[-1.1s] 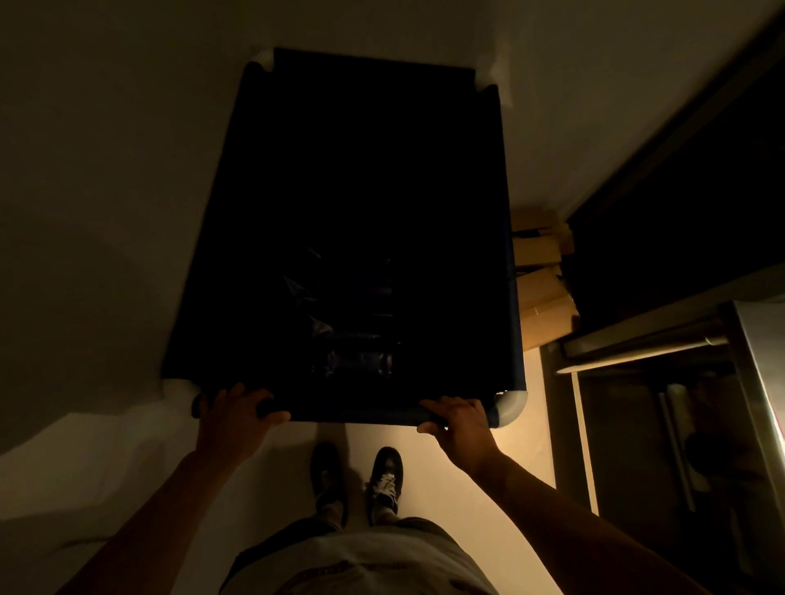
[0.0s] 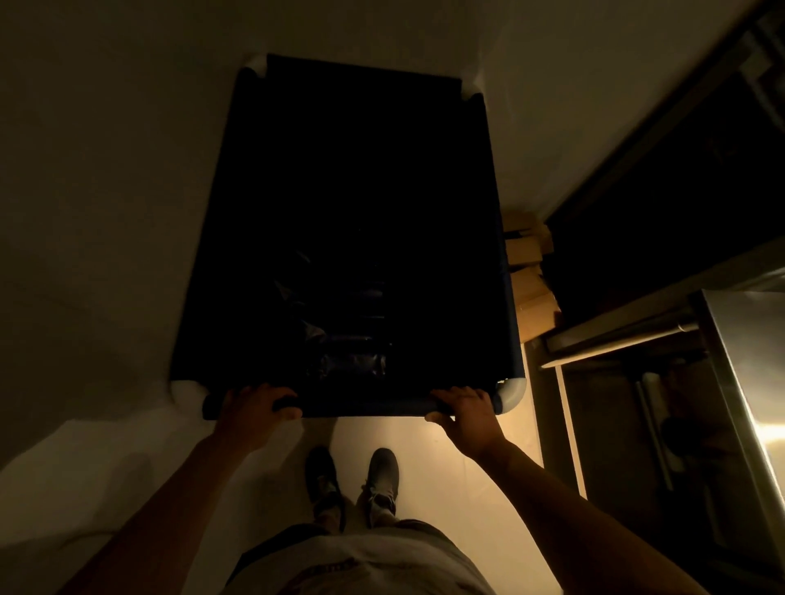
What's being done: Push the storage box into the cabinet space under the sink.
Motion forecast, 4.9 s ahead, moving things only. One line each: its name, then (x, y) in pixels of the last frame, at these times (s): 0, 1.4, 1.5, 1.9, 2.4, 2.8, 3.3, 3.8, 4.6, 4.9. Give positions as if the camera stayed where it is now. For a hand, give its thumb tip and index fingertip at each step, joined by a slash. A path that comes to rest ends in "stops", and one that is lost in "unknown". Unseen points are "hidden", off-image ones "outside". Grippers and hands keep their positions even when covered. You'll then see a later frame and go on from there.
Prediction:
left hand: (298, 408)/(294, 394) (358, 397)/(346, 407) (357, 394)/(347, 405) (363, 410)/(350, 401) stops
right hand: (429, 409)/(429, 388) (465, 381)/(459, 378) (466, 385)/(459, 380) (465, 402)/(460, 395) stops

